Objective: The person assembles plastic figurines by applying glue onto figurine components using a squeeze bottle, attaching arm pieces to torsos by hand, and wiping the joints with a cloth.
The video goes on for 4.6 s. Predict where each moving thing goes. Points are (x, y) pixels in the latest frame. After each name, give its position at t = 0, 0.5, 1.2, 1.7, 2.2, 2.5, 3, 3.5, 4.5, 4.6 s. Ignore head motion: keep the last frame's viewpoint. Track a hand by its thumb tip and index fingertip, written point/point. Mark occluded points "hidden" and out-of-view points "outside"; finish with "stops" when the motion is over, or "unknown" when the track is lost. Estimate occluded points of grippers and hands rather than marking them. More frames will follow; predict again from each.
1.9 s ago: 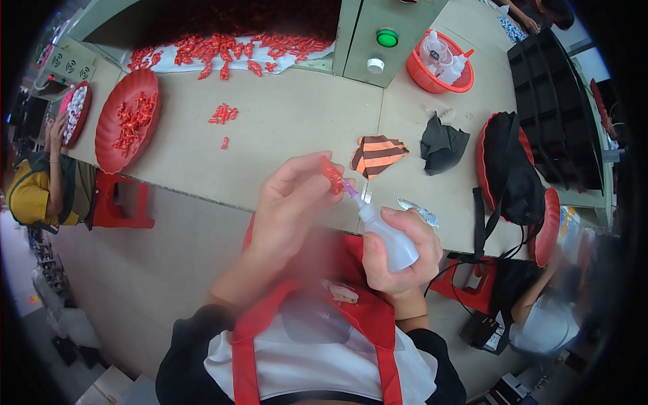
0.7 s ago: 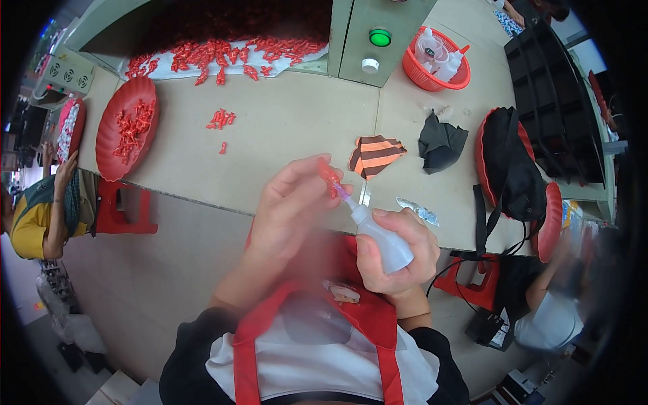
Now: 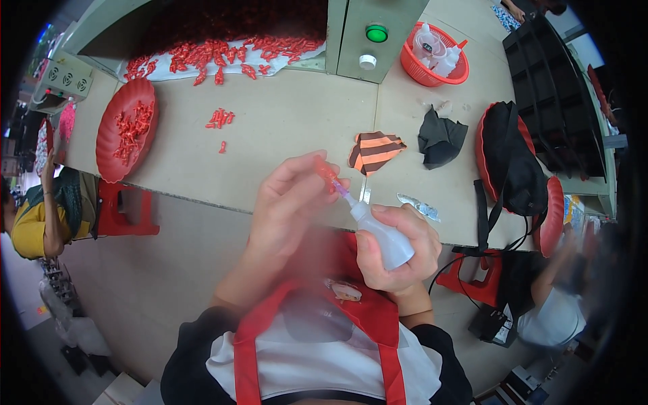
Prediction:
translucent squeeze glue bottle with purple nozzle: (382, 235) (384, 230) (325, 131) (271, 67) (336, 141) (369, 165) (375, 176) (369, 186) (362, 224) (370, 218)
red plastic figurine torso: (326, 173) (293, 162) (258, 152) (239, 162) (275, 155) (300, 171) (305, 172) (304, 168) (315, 176) (318, 178)
red plastic figurine arm: (264, 69) (264, 69) (264, 69) (264, 69) (310, 139) (331, 167) (335, 165) (322, 173) (324, 179) (327, 182)
right hand: (360, 230)/(383, 208) (363, 227)/(383, 204) (313, 132)/(313, 122) (271, 71)/(269, 59) (309, 140)/(304, 126) (334, 171)/(332, 152) (337, 174)/(343, 157) (330, 183)/(330, 171) (337, 196)/(330, 187) (341, 193)/(337, 188)

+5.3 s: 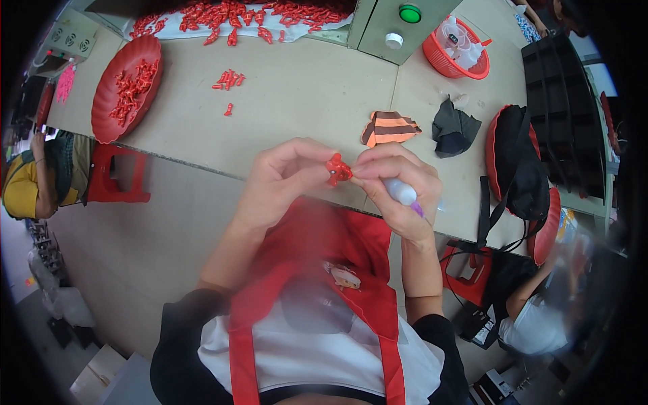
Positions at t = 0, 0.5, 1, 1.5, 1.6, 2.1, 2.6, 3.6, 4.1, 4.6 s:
translucent squeeze glue bottle with purple nozzle: (401, 191) (388, 238) (390, 238) (391, 229) (393, 225) (389, 183) (385, 173) (390, 170) (392, 177) (391, 177)
red plastic figurine torso: (335, 169) (339, 186) (335, 187) (334, 189) (334, 190) (327, 180) (327, 178) (333, 180) stops
red plastic figurine arm: (346, 173) (345, 197) (343, 195) (342, 193) (341, 192) (338, 177) (337, 173) (344, 175) stops
left hand: (322, 170)/(332, 156) (322, 186)/(332, 189) (320, 188)/(327, 192) (319, 190)/(326, 188) (319, 192)/(326, 188) (318, 183)/(329, 163) (316, 178)/(330, 163) (321, 180)/(330, 168) (321, 175)/(329, 166) unknown
right hand: (361, 177)/(363, 171) (356, 213)/(353, 203) (354, 202)/(354, 203) (350, 200)/(352, 199) (351, 198)/(353, 198) (350, 184)/(351, 174) (346, 178)/(347, 169) (353, 179)/(353, 170) stops

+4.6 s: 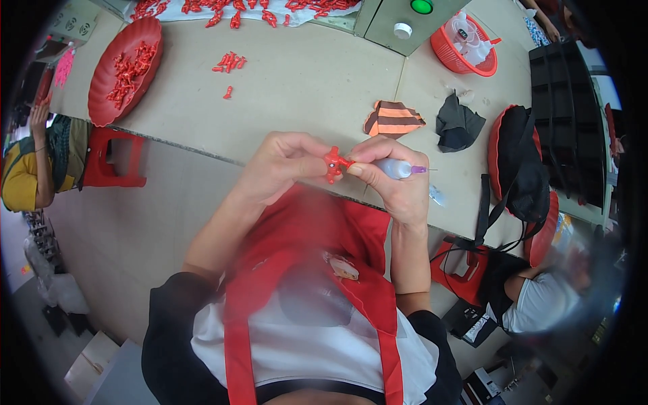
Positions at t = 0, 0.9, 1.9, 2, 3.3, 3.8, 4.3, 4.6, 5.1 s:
translucent squeeze glue bottle with purple nozzle: (394, 168) (392, 156) (420, 150) (407, 153) (378, 186) (412, 173) (407, 178) (404, 177) (411, 156)
red plastic figurine torso: (333, 164) (334, 163) (324, 138) (325, 139) (336, 148) (352, 168) (358, 174) (357, 174) (342, 138)
red plastic figurine arm: (345, 162) (346, 156) (338, 130) (338, 130) hidden (367, 160) (369, 164) (366, 164) (356, 138)
orange and brown striped cloth: (393, 119) (393, 119) (393, 119) (393, 119) (346, 160) (398, 127) (398, 127) (398, 127) (389, 128)
right hand: (354, 168)/(357, 162) (353, 158)/(360, 149) (397, 132)/(395, 129) (382, 138)/(379, 135) (354, 164)/(359, 153) (377, 171)/(375, 150) (371, 174)/(373, 160) (368, 171)/(372, 160) (389, 157)/(406, 125)

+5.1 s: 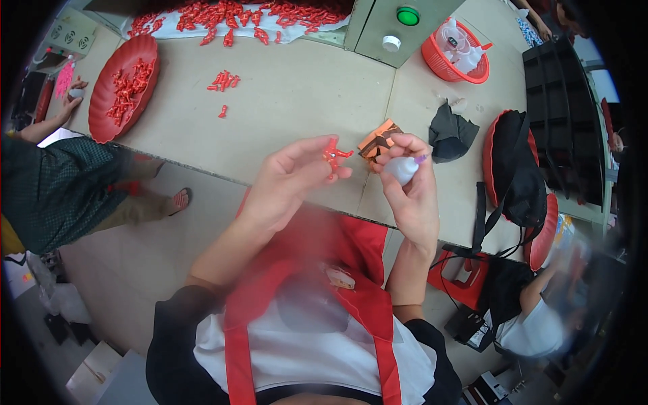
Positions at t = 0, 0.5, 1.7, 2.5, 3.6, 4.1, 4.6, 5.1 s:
translucent squeeze glue bottle with purple nozzle: (401, 169) (397, 225) (386, 220) (384, 219) (267, 116) (293, 124) (368, 158) (373, 178)
red plastic figurine torso: (332, 155) (329, 153) (325, 154) (325, 154) (197, 158) (230, 147) (301, 152) (313, 155)
red plastic figurine arm: (345, 154) hidden hidden hidden hidden hidden hidden (302, 137)
red plastic figurine arm: (223, 111) (223, 111) (223, 111) (223, 111) (223, 111) (254, 125) (312, 157) (322, 162)
left hand: (326, 166)/(333, 142) (330, 174)/(328, 139) (328, 175)/(324, 142) (327, 176)/(324, 142) (198, 169)/(200, 150) (225, 162)/(227, 135) (301, 172)/(300, 139) (309, 172)/(311, 143)
right hand: (378, 171)/(394, 138) (374, 231)/(406, 198) (367, 217)/(390, 195) (364, 211)/(389, 193) (253, 133)/(256, 114) (274, 112)/(268, 118) (330, 161)/(325, 154) (333, 172)/(334, 162)

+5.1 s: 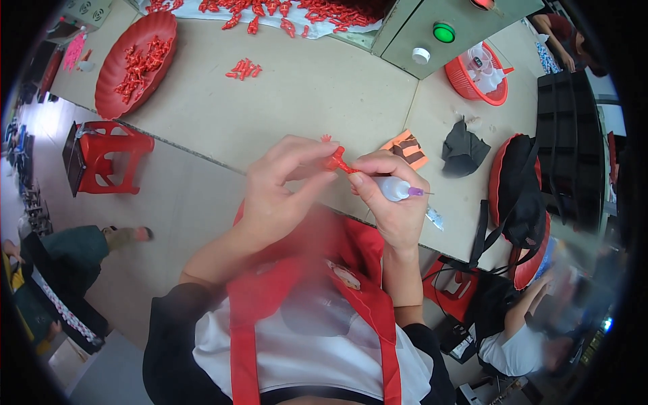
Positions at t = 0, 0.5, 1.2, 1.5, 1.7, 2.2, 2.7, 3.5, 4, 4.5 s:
translucent squeeze glue bottle with purple nozzle: (392, 188) (392, 183) (381, 181) (379, 184) (377, 185) (379, 193) (370, 191) (360, 207) stops
red plastic figurine torso: (335, 158) (336, 161) (334, 163) (332, 165) (331, 167) (322, 167) (333, 170) (334, 180) (337, 179) (338, 173)
red plastic figurine arm: (326, 139) (325, 141) (332, 146) (331, 147) (332, 148) (331, 159) (346, 167) (348, 180) stops
red plastic figurine arm: (346, 168) (347, 168) (338, 174) (335, 176) (333, 179) (327, 169) (322, 159) hidden hidden (331, 162)
left hand: (328, 175)/(335, 146) (329, 171)/(335, 147) (328, 182)/(333, 151) (327, 183)/(331, 153) (324, 185)/(331, 156) (305, 164)/(325, 155) (318, 167)/(339, 159) (316, 170)/(317, 156) (318, 170)/(321, 156) (334, 191)/(329, 146)
right hand: (353, 178)/(355, 168) (353, 175)/(358, 168) (342, 183)/(349, 176) (338, 188)/(346, 179) (335, 191)/(345, 181) (339, 190)/(354, 175) (343, 188)/(354, 149) (329, 199)/(339, 159) (327, 200)/(339, 156) (335, 189)/(350, 156)

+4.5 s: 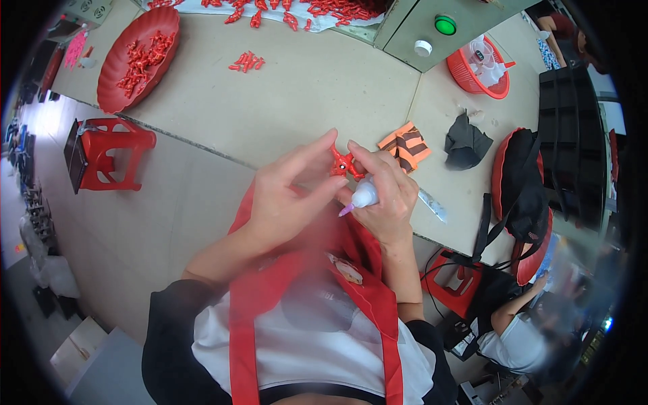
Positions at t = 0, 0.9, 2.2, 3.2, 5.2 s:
translucent squeeze glue bottle with purple nozzle: (366, 194) (406, 165) (423, 175) (426, 198) hidden
red plastic figurine torso: (342, 164) (335, 155) (354, 171) (352, 164) (354, 165)
red plastic figurine arm: (354, 172) (344, 167) (361, 184) (359, 177) (364, 176)
orange and brown striped cloth: (404, 146) (405, 141) (382, 153) (427, 151) (427, 151)
left hand: (338, 182)/(333, 137) (326, 166)/(323, 127) (340, 176)/(357, 144) (346, 177)/(350, 135) (348, 176)/(347, 138)
right hand: (339, 180)/(354, 147) (397, 155)/(406, 153) (389, 168)/(391, 162) (398, 182)/(406, 168) unknown

